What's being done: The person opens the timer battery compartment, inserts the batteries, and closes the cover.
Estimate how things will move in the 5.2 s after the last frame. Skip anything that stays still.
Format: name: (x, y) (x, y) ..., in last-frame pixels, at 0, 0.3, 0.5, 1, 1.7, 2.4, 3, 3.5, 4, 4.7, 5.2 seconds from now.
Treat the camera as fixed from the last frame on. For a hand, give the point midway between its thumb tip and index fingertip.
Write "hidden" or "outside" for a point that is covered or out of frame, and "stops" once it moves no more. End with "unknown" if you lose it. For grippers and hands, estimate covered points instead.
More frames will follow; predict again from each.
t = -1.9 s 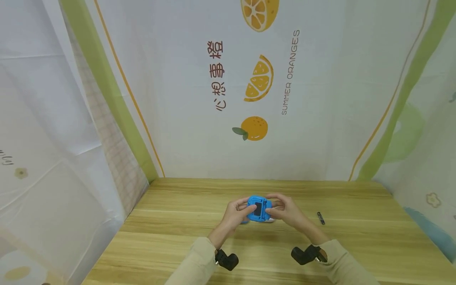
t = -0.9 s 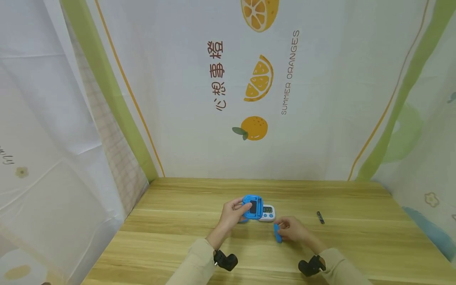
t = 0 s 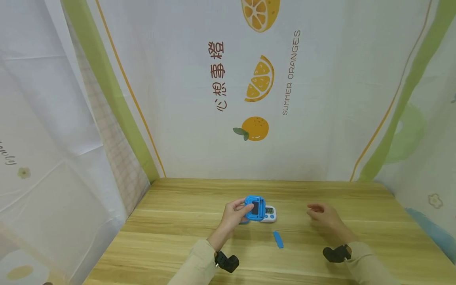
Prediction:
small black battery: (322, 219) (322, 219) (321, 216) (320, 216) (295, 208) (264, 208) (262, 210) (262, 209) (263, 211) (264, 214) (260, 213)
right hand: (305, 210) (318, 212) (320, 216) (320, 219) (291, 204) (260, 208) (257, 213) (258, 213) (258, 212) (261, 210) (273, 230)

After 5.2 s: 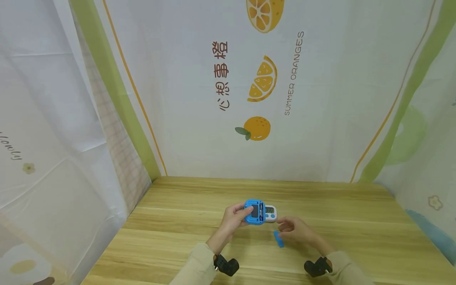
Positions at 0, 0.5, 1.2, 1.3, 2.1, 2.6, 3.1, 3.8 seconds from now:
blue battery cover: (279, 239) (279, 238) (280, 236) (281, 238) (273, 212) (264, 211) stops
right hand: (274, 229) (273, 238) (275, 239) (276, 237) (269, 207) (261, 207) (259, 206) (260, 211)

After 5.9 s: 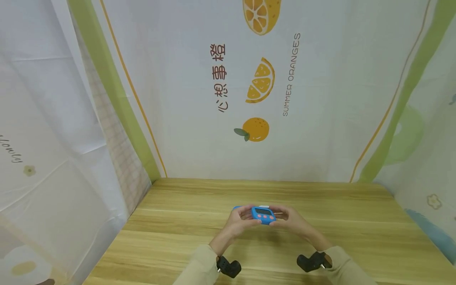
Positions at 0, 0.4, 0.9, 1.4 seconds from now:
blue digital timer: (264, 215) (279, 219) (291, 217) (292, 215)
left hand: (254, 213) (269, 219) (281, 221) (282, 218)
right hand: (267, 216) (282, 219) (294, 218) (294, 216)

